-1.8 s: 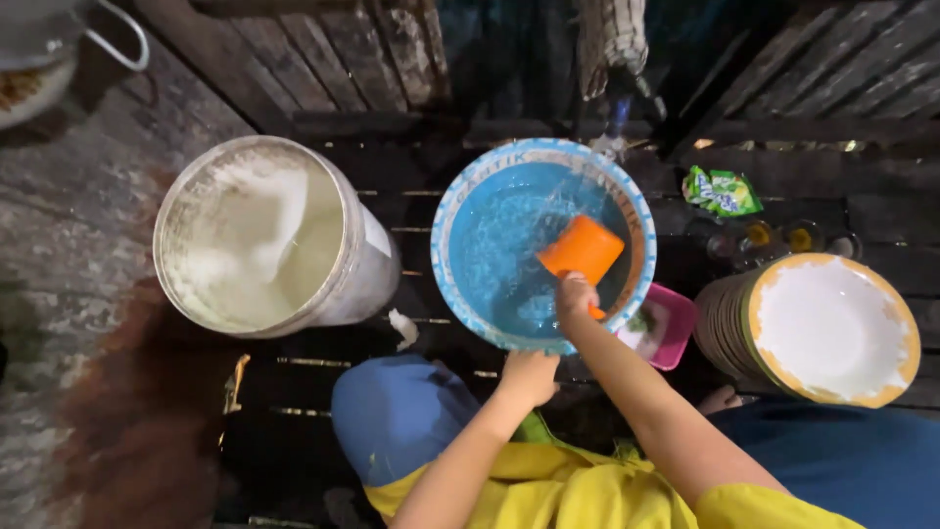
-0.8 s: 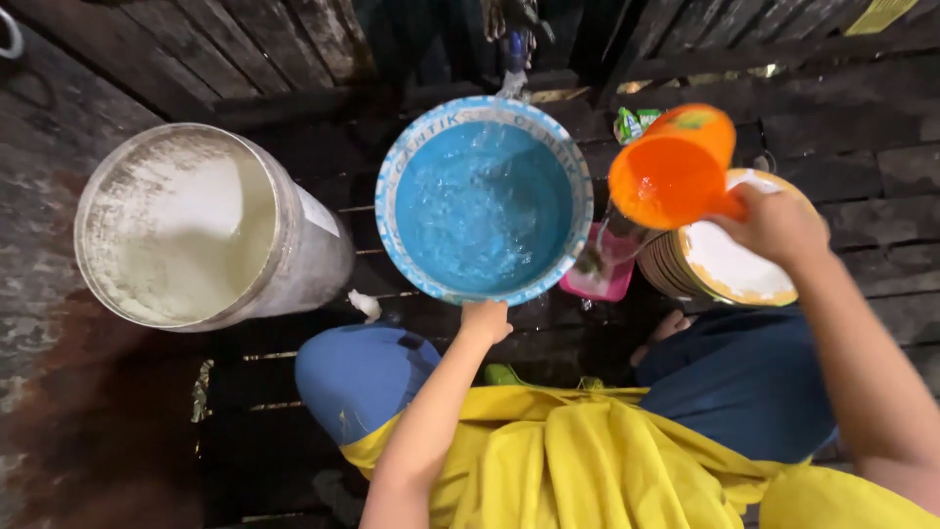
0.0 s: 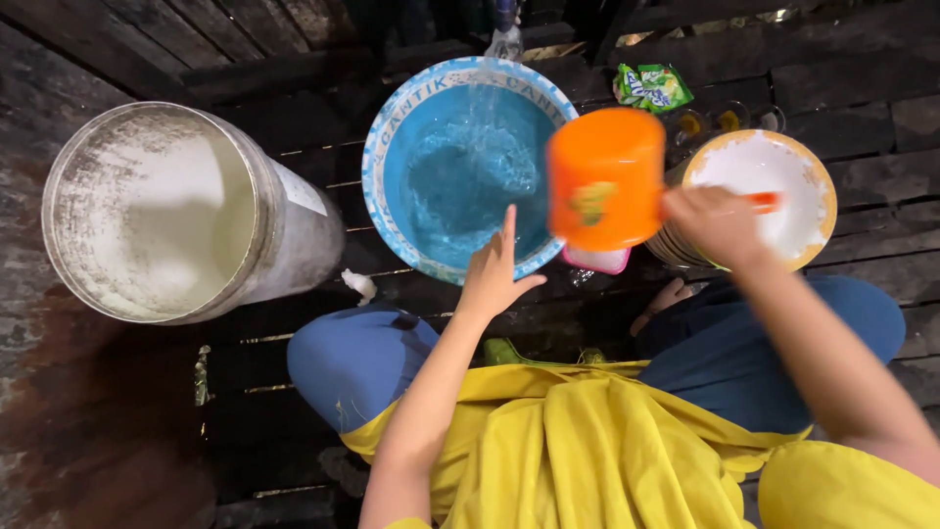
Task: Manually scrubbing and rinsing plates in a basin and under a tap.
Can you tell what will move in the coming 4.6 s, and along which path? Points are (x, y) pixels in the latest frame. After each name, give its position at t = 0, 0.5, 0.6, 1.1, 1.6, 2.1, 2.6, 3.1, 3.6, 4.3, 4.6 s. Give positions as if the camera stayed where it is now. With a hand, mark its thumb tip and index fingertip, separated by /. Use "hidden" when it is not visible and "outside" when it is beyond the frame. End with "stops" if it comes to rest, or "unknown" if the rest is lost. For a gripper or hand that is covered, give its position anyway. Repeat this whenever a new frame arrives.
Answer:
orange plastic water dipper: (607, 178) (339, 197) (239, 209) (171, 230) (225, 241) stops
pink square soap container: (596, 257) (606, 227) (599, 230) (612, 279) (630, 304) stops
white plate with orange rim: (761, 200) (761, 200) (761, 200) (761, 200) (761, 200) (775, 193) (769, 185) (708, 171) (588, 271) (579, 267) (554, 262)
green dish sponge: hidden hidden hidden hidden hidden hidden hidden (622, 265) (542, 297) (579, 214) (544, 305)
left hand: (543, 276)/(508, 206) (306, 253)/(300, 256) (252, 259)/(249, 258) (157, 264)/(162, 256) (633, 209)/(610, 197) (682, 204)/(659, 180) (697, 179)/(684, 168) (611, 185)/(611, 173) (510, 257)/(515, 267) (502, 250)/(505, 252) (480, 256)/(487, 257)
right hand: (671, 202)/(675, 208) (568, 233)/(578, 235) (569, 283)/(577, 262) (600, 318)/(589, 313) (587, 311)/(590, 304) (596, 298)/(598, 299) (606, 286)/(606, 292) (615, 278)/(621, 270) (531, 322)/(528, 298) (579, 228)/(582, 202) (544, 319)/(530, 299)

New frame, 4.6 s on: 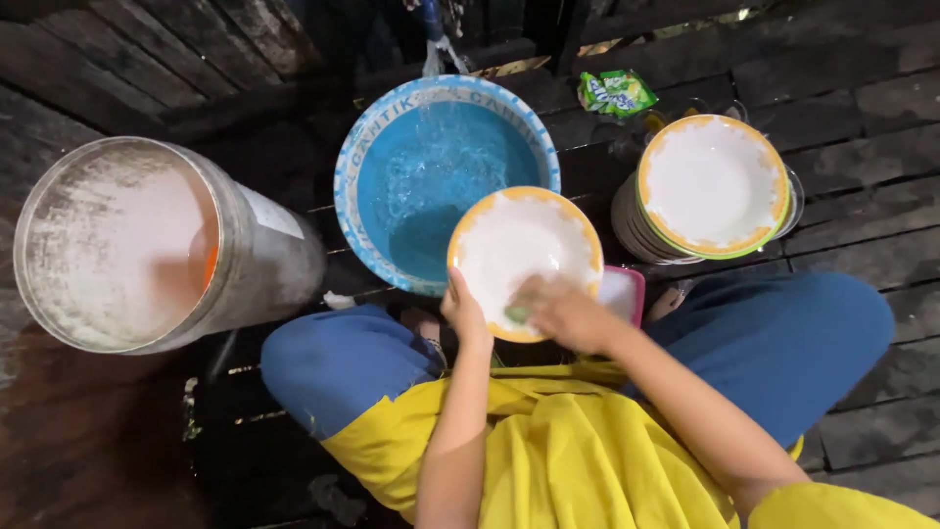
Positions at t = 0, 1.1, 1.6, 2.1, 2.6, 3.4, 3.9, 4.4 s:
white plate with orange rim: (524, 263) (524, 265) (538, 268) (537, 276) (567, 294) (511, 264) (542, 248) (514, 266)
green dish sponge: (521, 309) (501, 316) (506, 322) (502, 326) (503, 278) (512, 303) (633, 215) (510, 304)
left hand: (456, 265)/(465, 266) (453, 266)/(464, 267) (465, 262)/(471, 265) (466, 271)/(473, 276) (489, 271)/(498, 274) (449, 261)/(457, 265) (464, 261)/(486, 257) (443, 268)/(478, 270)
right hand: (521, 322)/(508, 304) (510, 332)/(491, 311) (506, 371)/(482, 311) (499, 341)/(479, 314) (502, 307)/(489, 276) (535, 326)/(514, 308) (608, 206)/(621, 211) (493, 332)/(488, 319)

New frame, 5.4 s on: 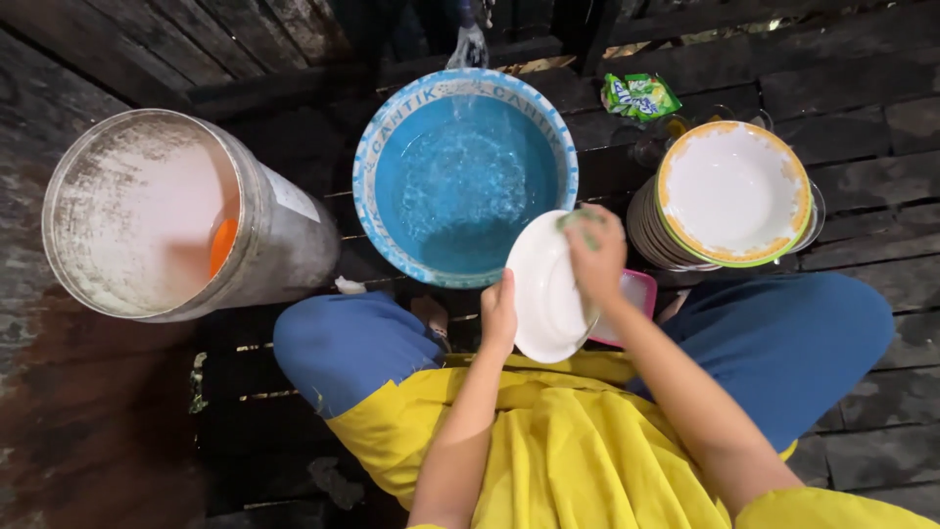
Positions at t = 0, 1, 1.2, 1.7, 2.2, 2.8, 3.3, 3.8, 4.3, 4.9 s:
white plate with orange rim: (552, 287) (511, 260) (512, 263) (522, 263) (548, 291) (540, 232) (539, 253) (528, 248) (574, 275) (566, 275)
green dish sponge: (579, 225) (565, 255) (512, 303) (584, 238) (568, 226) (594, 252) (554, 230) (518, 287) (511, 266) (524, 265)
left hand: (504, 268)/(518, 291) (452, 255)/(472, 261) (461, 258)/(484, 262) (462, 256)/(481, 255) (500, 264)/(520, 278) (536, 258)/(488, 227) (496, 264)/(506, 258) (466, 264)/(487, 257) (515, 275)/(523, 272) (510, 276)/(516, 266)
right hand: (563, 227)/(580, 210) (567, 266)/(568, 253) (509, 321)/(492, 299) (588, 250)/(591, 241) (560, 235)/(592, 210) (563, 259)/(575, 253) (547, 247)/(554, 219) (515, 309)/(517, 295) (514, 296)/(514, 260) (527, 291)/(521, 269)

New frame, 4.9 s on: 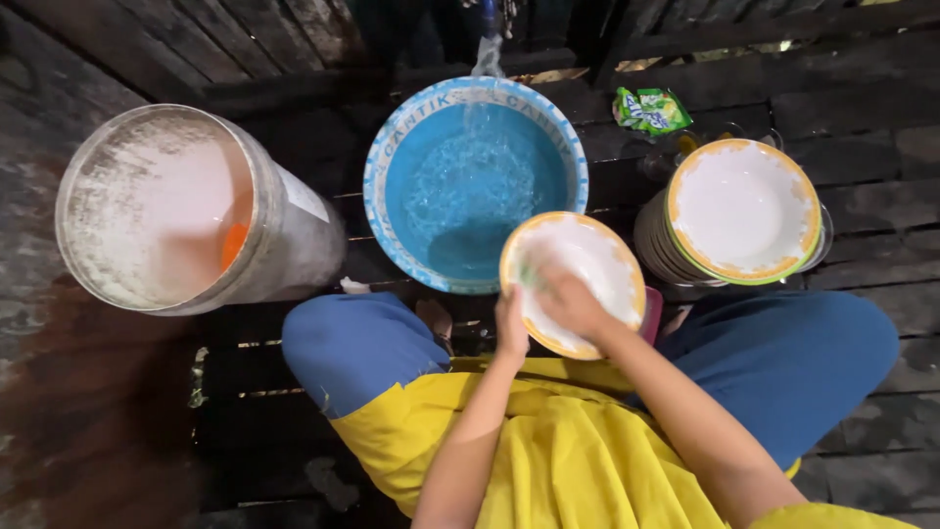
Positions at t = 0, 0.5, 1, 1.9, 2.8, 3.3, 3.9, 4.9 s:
white plate with orange rim: (573, 285) (490, 258) (489, 229) (489, 207) stops
white plate with orange rim: (743, 209) (743, 209) (743, 209) (764, 207) (729, 177) (576, 282) (545, 279) (543, 276)
green dish sponge: (532, 273) (543, 308) (559, 305) hidden (598, 312) (533, 271) (552, 266) (578, 253)
left hand: (517, 283)/(523, 274) (478, 268)/(460, 274) (508, 260)/(504, 254) (684, 218)/(662, 192) (638, 193)/(649, 182) (503, 266)/(514, 284) (487, 276)/(495, 289) (488, 279)/(502, 296)
right hand: (534, 299)/(529, 277) (550, 319)/(551, 324) (559, 319)/(563, 318) (596, 333)/(601, 325) (602, 319)/(598, 315) (535, 302)/(535, 277) (536, 295)/(539, 264) (562, 271)/(568, 243)

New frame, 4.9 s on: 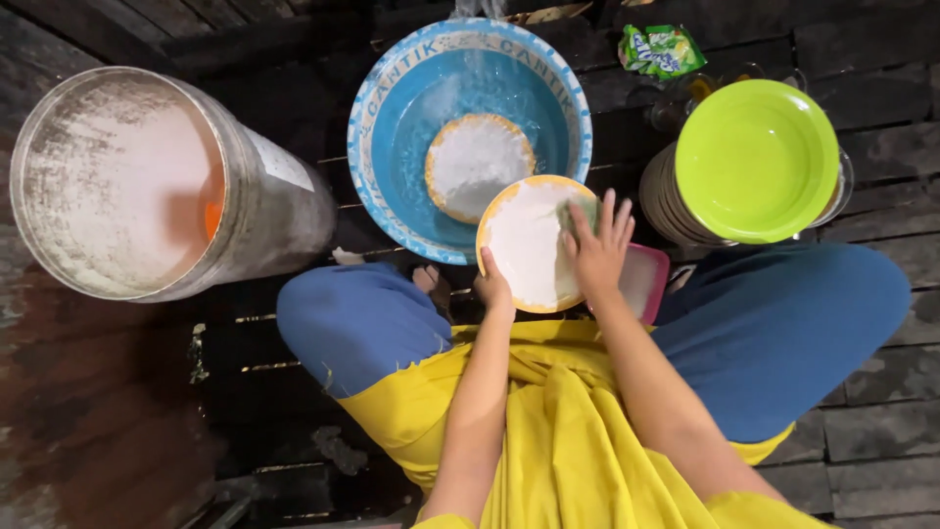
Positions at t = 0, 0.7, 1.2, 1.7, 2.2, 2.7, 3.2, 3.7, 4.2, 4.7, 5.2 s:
green dish sponge: (579, 216) (571, 208) (543, 258) (500, 251) (513, 216) (569, 233) (536, 269) (545, 246) (540, 192) (562, 252) (545, 262)
left hand: (484, 247)/(499, 264) (487, 246)/(500, 263) (481, 242)/(496, 262) (476, 245)/(493, 261) (485, 247)/(499, 264) (479, 247)/(492, 255) stops
right hand: (562, 236)/(568, 206) (560, 228)/(565, 198) (555, 280)/(529, 260) (501, 283)/(490, 253) (512, 224)/(496, 188) (567, 242)/(547, 212) (535, 287)/(519, 270) (509, 264)/(497, 231) (530, 216)/(517, 187) (573, 268)/(545, 256) (507, 293)/(492, 252)

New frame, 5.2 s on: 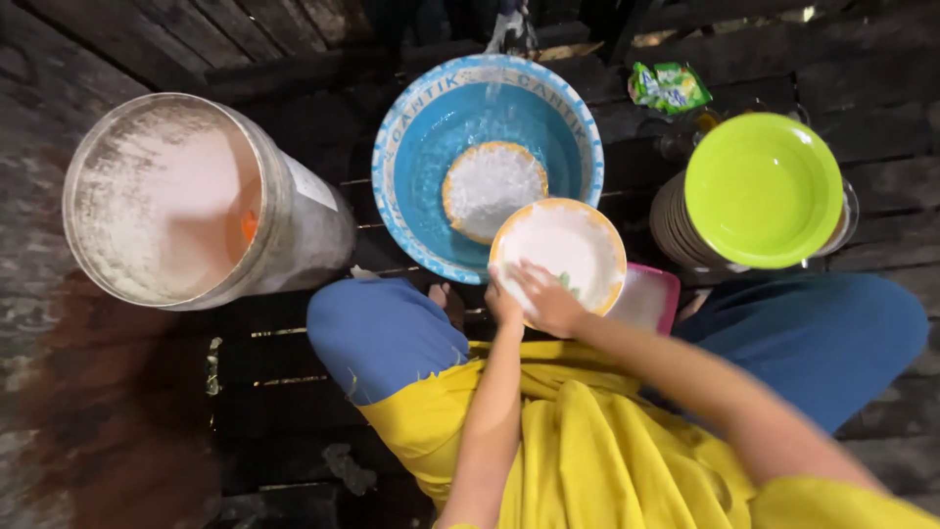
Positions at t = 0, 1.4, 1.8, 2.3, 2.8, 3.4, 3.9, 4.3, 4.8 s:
white plate with orange rim: (558, 264) (559, 267) (560, 265) (555, 266) (571, 241) (549, 244) (538, 246) (556, 265) (515, 245)
green dish sponge: (558, 284) (558, 290) (551, 224) (555, 301) (664, 206) (532, 288) (596, 232) (530, 260) (559, 258)
left hand: (491, 268)/(502, 270) (494, 268)/(504, 269) (497, 266)/(508, 272) (490, 261)/(500, 266) (486, 244)/(502, 238) (477, 248)/(508, 247) (472, 245)/(495, 249) (502, 253)/(523, 262) (449, 247)/(475, 251)
right hand: (520, 313)/(507, 272) (536, 316)/(521, 285) (546, 247)/(542, 217) (566, 321)/(546, 302) (619, 217)/(638, 199) (526, 319)/(521, 309) (598, 243)/(600, 224) (525, 294)/(531, 282) (554, 287)/(554, 263)

